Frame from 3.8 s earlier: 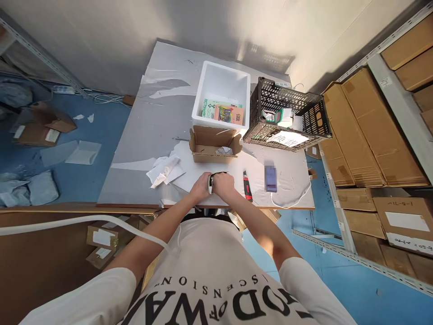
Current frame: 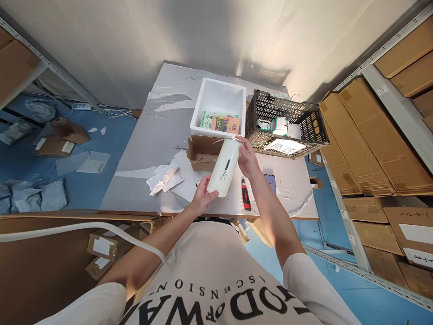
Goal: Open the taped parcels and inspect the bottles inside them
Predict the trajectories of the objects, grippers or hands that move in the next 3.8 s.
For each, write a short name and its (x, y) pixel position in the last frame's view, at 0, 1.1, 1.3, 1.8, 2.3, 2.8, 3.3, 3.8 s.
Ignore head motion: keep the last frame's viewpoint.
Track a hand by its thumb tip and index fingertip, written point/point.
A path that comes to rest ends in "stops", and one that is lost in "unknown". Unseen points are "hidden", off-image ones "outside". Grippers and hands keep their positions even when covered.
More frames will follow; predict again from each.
white bottle: (224, 167) (238, 173) (242, 177) (237, 170) (234, 169) (240, 162) (224, 179) (207, 181)
left hand: (217, 192)/(216, 179) (221, 198)/(219, 186) (216, 193)/(224, 188) (228, 203)/(219, 185) (210, 185)/(224, 185) (208, 190)/(218, 195) (212, 199)/(197, 177) (211, 196)/(200, 178)
right hand: (232, 148)/(233, 134) (263, 159)/(251, 140) (275, 164)/(254, 138) (254, 153)/(249, 139) (265, 153)/(253, 139) (260, 150)/(262, 138) (233, 175)/(241, 164) (207, 196)/(209, 178)

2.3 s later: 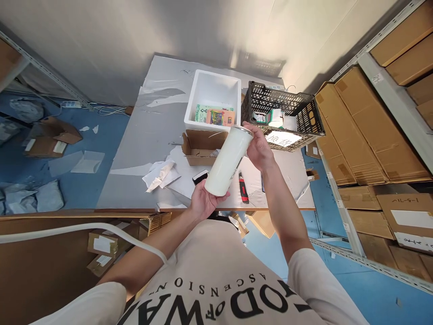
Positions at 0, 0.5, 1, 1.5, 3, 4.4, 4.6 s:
white bottle: (229, 161) (235, 153) (220, 171) (203, 174) hidden hidden hidden
green and white bottle box: (200, 178) (200, 178) (199, 182) (197, 184) (205, 181) hidden (289, 116)
left hand: (205, 178)/(220, 178) (204, 183)/(214, 188) (209, 193)/(193, 171) (208, 190)/(197, 172) (205, 192)/(203, 181) (192, 192)/(191, 185) (189, 196)/(188, 191)
right hand: (259, 142)/(247, 129) (254, 140)/(256, 128) (228, 167)/(236, 156) (203, 189)/(204, 171) (210, 193)/(212, 177) unknown

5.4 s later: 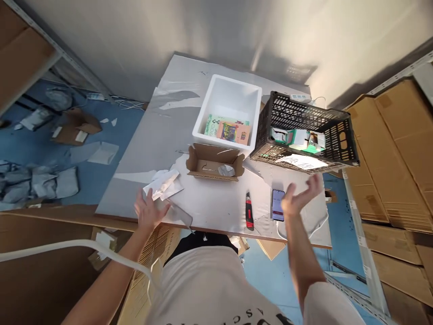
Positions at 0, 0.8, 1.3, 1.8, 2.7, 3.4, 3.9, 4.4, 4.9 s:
long cardboard parcel: (215, 162) (215, 162) (212, 178) (215, 185) (215, 204) (217, 198) (210, 195) stops
red and black utility knife: (249, 211) (249, 211) (249, 211) (249, 211) (249, 211) (248, 207) (221, 194) (202, 193) (232, 199)
crumpled white wrapping paper: (163, 185) (180, 187) (184, 202) (172, 197) (170, 193) stops
left hand: (171, 202)/(152, 188) (180, 184)/(178, 171) (183, 202)/(189, 183) (175, 197)/(175, 188) (196, 199)/(195, 190) (201, 193)/(199, 186) (198, 202)/(200, 197) (200, 207)/(202, 198) (202, 207)/(202, 198)
right hand: (290, 184)/(311, 172) (232, 188)/(246, 180) (233, 193)/(234, 190) (237, 199)/(238, 196) (239, 205)/(239, 210) (244, 212)/(253, 207) (230, 205)/(226, 190) (212, 200)/(201, 191) (241, 205)/(227, 197)

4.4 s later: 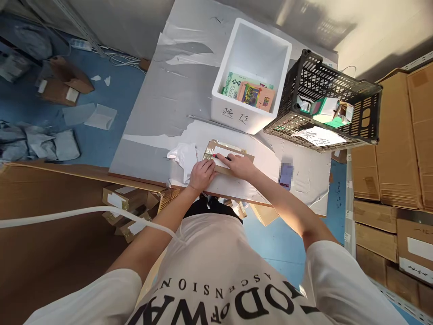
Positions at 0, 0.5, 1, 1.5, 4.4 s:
red and black utility knife: (220, 158) (249, 165) (271, 181) (265, 177) (263, 182)
right hand: (230, 165)/(218, 156) (258, 171)/(244, 164) (288, 194)/(269, 181) (263, 189)/(265, 175) (270, 260)/(271, 256)

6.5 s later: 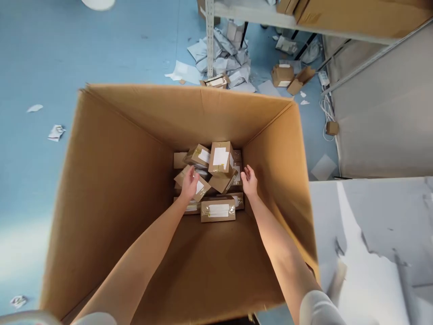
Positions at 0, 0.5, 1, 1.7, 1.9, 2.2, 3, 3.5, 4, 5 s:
wide taped parcel with white labels: (221, 158) (220, 157) (219, 164) outside outside outside outside outside outside outside
left hand: (197, 172)/(195, 165) (208, 158)/(214, 159) (201, 166)/(209, 167) unknown

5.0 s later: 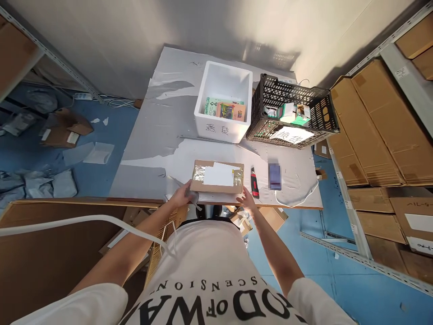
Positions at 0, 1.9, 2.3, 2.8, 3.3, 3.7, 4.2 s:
left hand: (194, 193)/(194, 183) (198, 178)/(195, 186) (197, 193)/(196, 184) (197, 175)/(196, 181) (195, 186)/(195, 182) (198, 189)/(198, 184) (197, 172)/(196, 174)
right hand: (236, 197)/(238, 186) (242, 183)/(242, 188) (237, 196)/(238, 188) (241, 181)/(242, 186) (241, 193)/(240, 186) (239, 190)/(239, 187) (241, 179)/(240, 183)

